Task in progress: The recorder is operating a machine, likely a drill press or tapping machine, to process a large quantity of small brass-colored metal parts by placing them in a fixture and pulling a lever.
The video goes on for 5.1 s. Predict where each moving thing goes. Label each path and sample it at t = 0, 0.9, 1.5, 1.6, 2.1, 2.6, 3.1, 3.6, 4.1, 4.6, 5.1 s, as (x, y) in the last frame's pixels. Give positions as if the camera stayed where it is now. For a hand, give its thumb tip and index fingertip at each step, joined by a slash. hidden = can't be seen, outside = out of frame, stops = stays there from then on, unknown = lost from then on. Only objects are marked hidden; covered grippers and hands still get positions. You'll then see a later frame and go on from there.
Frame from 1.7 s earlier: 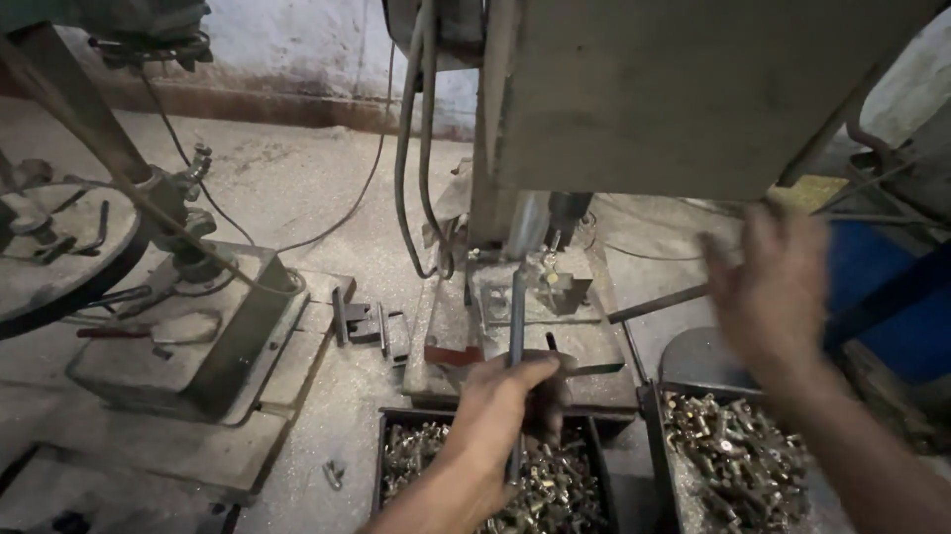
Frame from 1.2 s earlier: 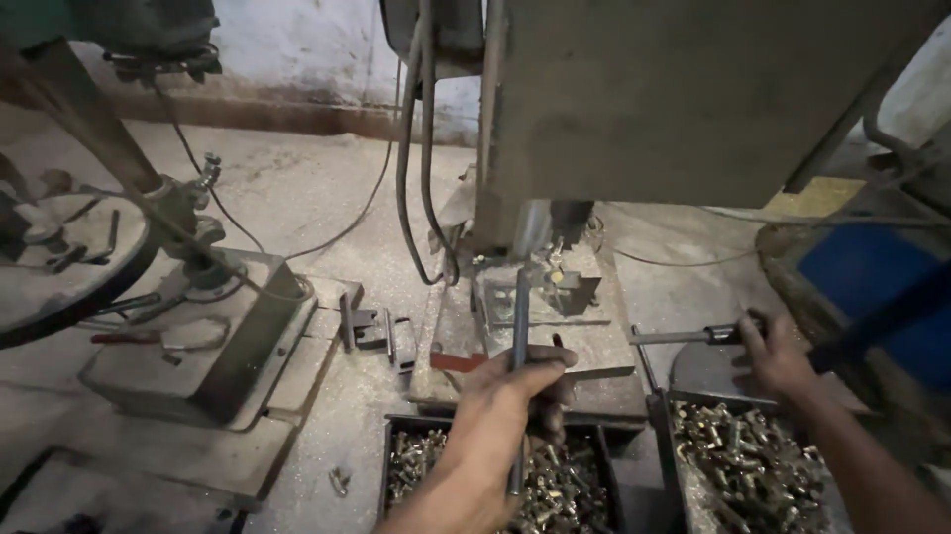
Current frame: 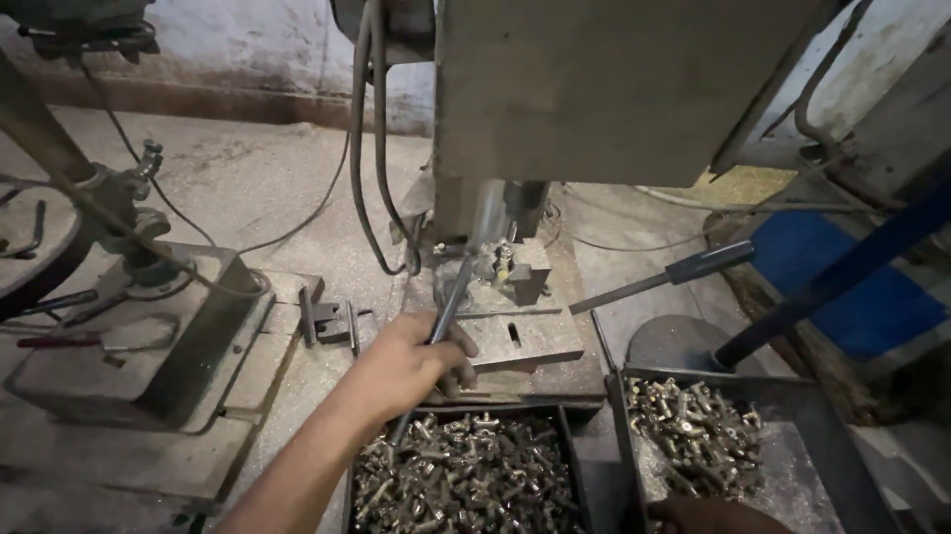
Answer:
steel clamp lever rod: (440, 334) (430, 319) (432, 324) (460, 332) (476, 344) (482, 333) (482, 340) (429, 321) (421, 319) stops
feed lever with dark grip: (666, 277) (666, 277) (666, 277) (666, 277) (661, 306) (655, 318) (657, 269) stops
small brass fitting: hidden hidden (470, 251) (471, 246) (505, 258) (505, 258) (505, 258) (505, 258) (505, 258) hidden hidden
left hand: (453, 358)/(466, 359) (441, 343)/(452, 339) (451, 343)/(459, 344) (481, 356)/(495, 356) (505, 367)/(512, 356) (510, 358)/(521, 353) (511, 366)/(520, 363) (439, 345)/(450, 342) stops
right hand: (670, 519)/(656, 529) (647, 455)/(655, 452) (497, 274)/(506, 258) (498, 273)/(510, 257) (705, 281)/(713, 287) (696, 301)/(697, 312) (695, 430)/(695, 412) (662, 481)/(666, 469) unknown

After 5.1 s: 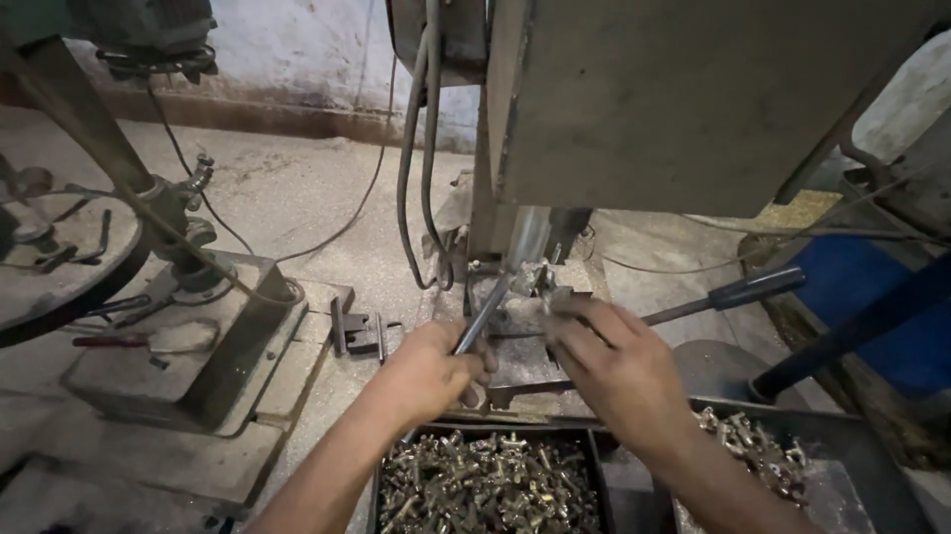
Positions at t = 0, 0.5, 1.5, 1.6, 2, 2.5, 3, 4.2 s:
steel clamp lever rod: (464, 344) (517, 367) (515, 365) (519, 366) (518, 372) (469, 347) (475, 348) (522, 365)
feed lever with dark grip: (707, 303) (707, 303) (713, 332) (722, 306) (722, 306) (722, 306) (722, 306) (693, 349)
small brass fitting: hidden hidden hidden hidden hidden hidden (568, 302) (558, 280)
left hand: (476, 371)/(490, 369) (544, 396)/(553, 392) (541, 394)/(549, 388) (546, 394)/(556, 391) (535, 403)/(537, 403) (479, 370)/(490, 375) (482, 372)/(481, 385) (558, 395)/(561, 387)
right hand: (556, 348)/(548, 318) (676, 270)/(706, 238) (789, 317)/(788, 331) (774, 369)/(775, 379) (704, 505)/(698, 488) (693, 451)/(696, 467) (566, 346)/(571, 327) (741, 337)/(739, 335)

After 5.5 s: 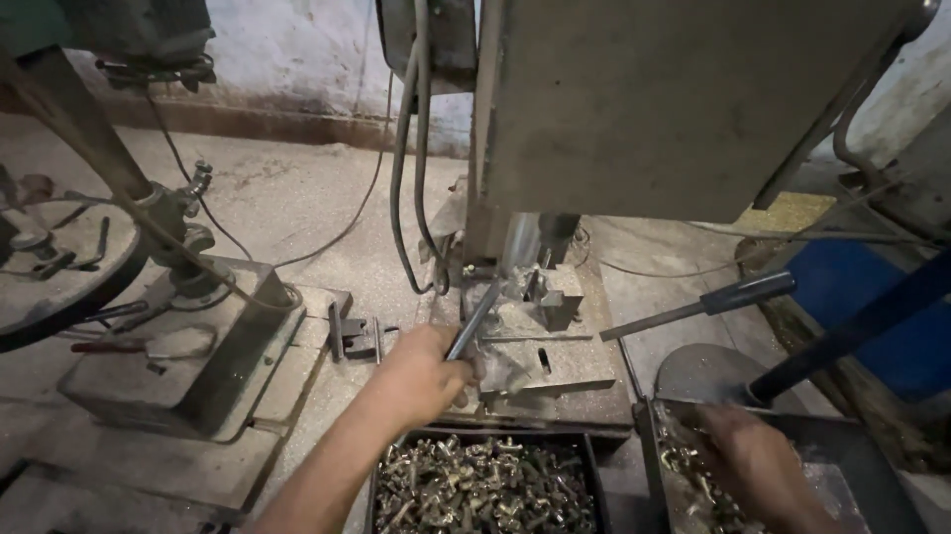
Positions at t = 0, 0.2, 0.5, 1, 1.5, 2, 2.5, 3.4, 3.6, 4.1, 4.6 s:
steel clamp lever rod: (456, 349) (458, 351) (472, 358) (505, 370) (508, 369) (509, 373) (489, 366) (499, 379) stops
feed lever with dark grip: (700, 307) (700, 307) (700, 307) (693, 332) (686, 354) (691, 315) (691, 315) (691, 315) (691, 315) (686, 350) (695, 342)
small brass fitting: hidden (589, 369) (535, 284) (541, 291) (541, 291) (541, 291) (541, 291) hidden hidden hidden hidden
left hand: (463, 374)/(470, 369) (465, 376)/(478, 375) (483, 382)/(490, 385) (533, 400)/(540, 391) (537, 392)/(543, 387) (536, 395)/(543, 393) (506, 400)/(510, 406) (528, 404)/(541, 413) (527, 400)/(539, 398) stops
right hand: (700, 446)/(686, 413) (604, 382)/(610, 363) (531, 310)/(545, 293) (741, 311)/(758, 309) (726, 336)/(728, 344) (734, 399)/(730, 403) (680, 487)/(673, 475) (544, 325)/(555, 314) (715, 270)/(736, 246) (731, 330)/(732, 334) (774, 328)/(773, 334)

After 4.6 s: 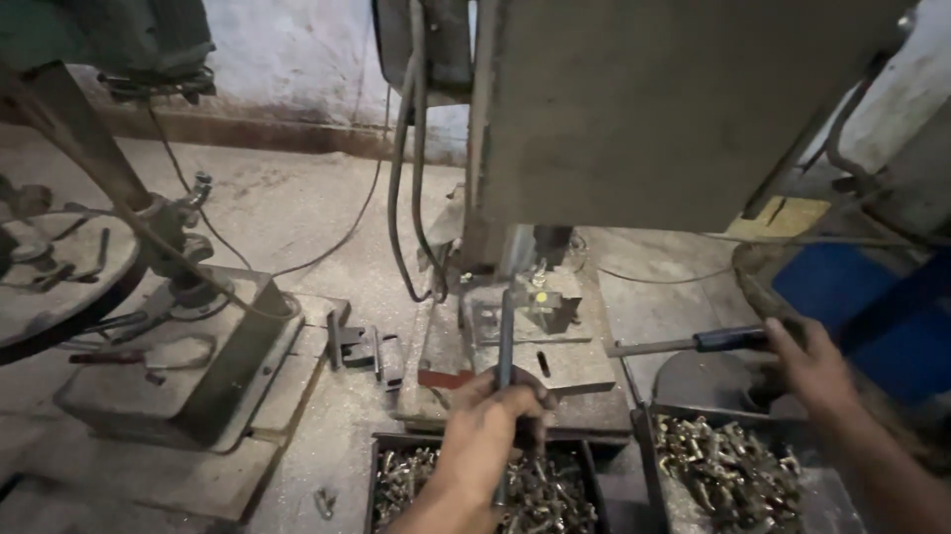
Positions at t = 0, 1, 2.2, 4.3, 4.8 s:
steel clamp lever rod: (504, 378) (465, 362) (476, 366) (508, 384) (516, 383)
feed lever with dark grip: (694, 344) (699, 310) stops
left hand: (530, 402)/(540, 400) (477, 384)/(486, 388) (491, 389)/(497, 400) (535, 404)/(544, 406) (539, 405)/(548, 406)
right hand: (773, 329)/(772, 335) (725, 512)/(706, 487) (535, 313)/(551, 302) unknown

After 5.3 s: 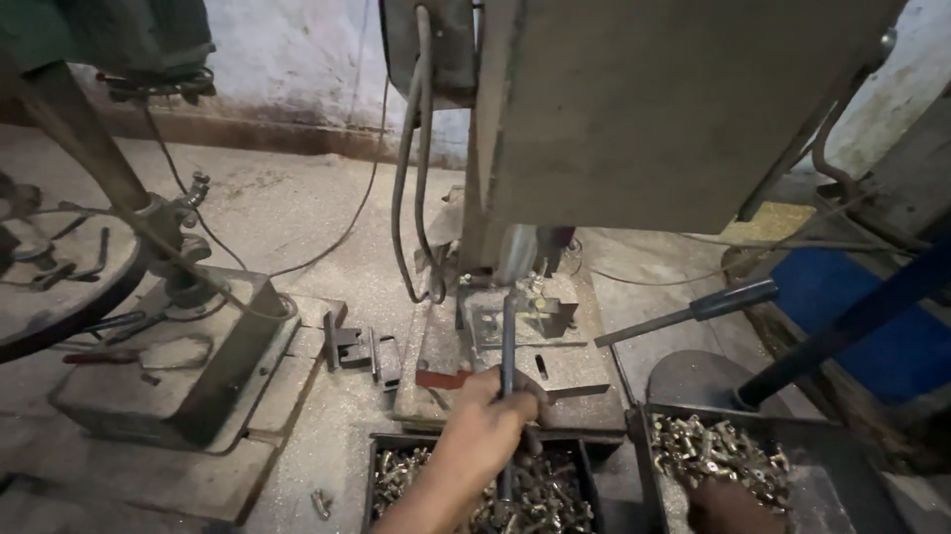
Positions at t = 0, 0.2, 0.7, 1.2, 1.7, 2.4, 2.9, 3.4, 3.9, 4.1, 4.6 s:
steel clamp lever rod: (507, 383) (500, 379) (458, 363) (505, 381) (505, 379) (508, 387) (478, 373) (470, 368) (486, 373) (499, 380) (501, 376)
feed lever with dark grip: (689, 313) (689, 313) (689, 313) (684, 324) (674, 358) (671, 314) (671, 314) (671, 314) (671, 314) (671, 314) (672, 349)
left hand: (528, 405)/(538, 404) (515, 407)/(520, 404) (480, 386)/(480, 375) (528, 409)/(540, 409) (527, 405)/(533, 407) (531, 411)/(544, 417) (497, 402)/(504, 402) (482, 392)/(492, 393) (513, 397)/(513, 401) (527, 397)/(541, 395) (526, 398)/(536, 396)
right hand: outside/(690, 514) (699, 482)/(689, 464) (539, 318)/(540, 304) (719, 313)/(741, 300) (709, 349)/(715, 342) (675, 532)/(673, 528) outside/(676, 526) (612, 414)/(605, 378) (531, 324)/(545, 311) (646, 285)/(667, 259) (710, 331)/(720, 332)

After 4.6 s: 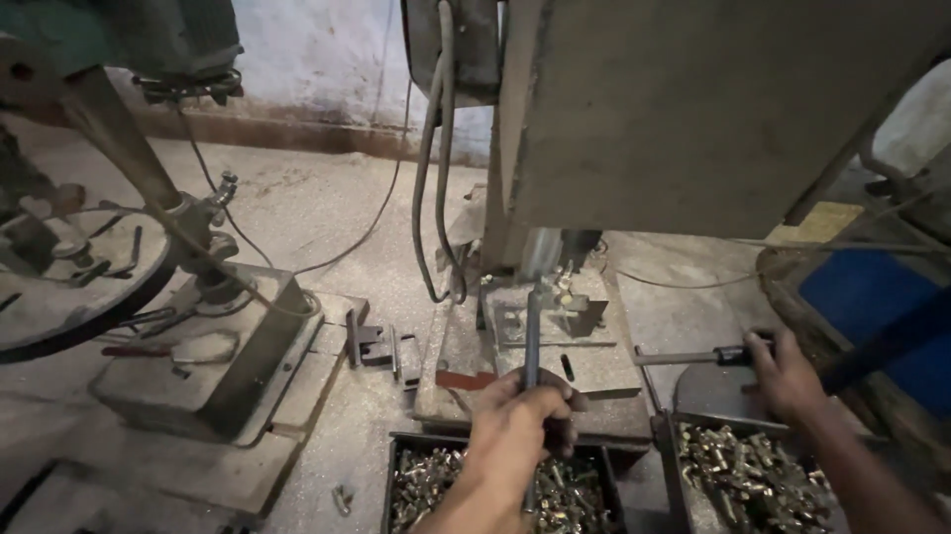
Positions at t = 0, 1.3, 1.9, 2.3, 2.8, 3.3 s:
steel clamp lever rod: (530, 380) (481, 359) (490, 362) (523, 381) stops
feed lever with dark grip: (712, 356) (726, 318) (726, 318) (726, 318) (715, 350) (701, 363)
left hand: (556, 404)/(567, 402) (488, 381)/(498, 380) (504, 384)/(501, 389) (553, 403)/(561, 403) (555, 413)/(556, 400) (550, 407)/(560, 403)

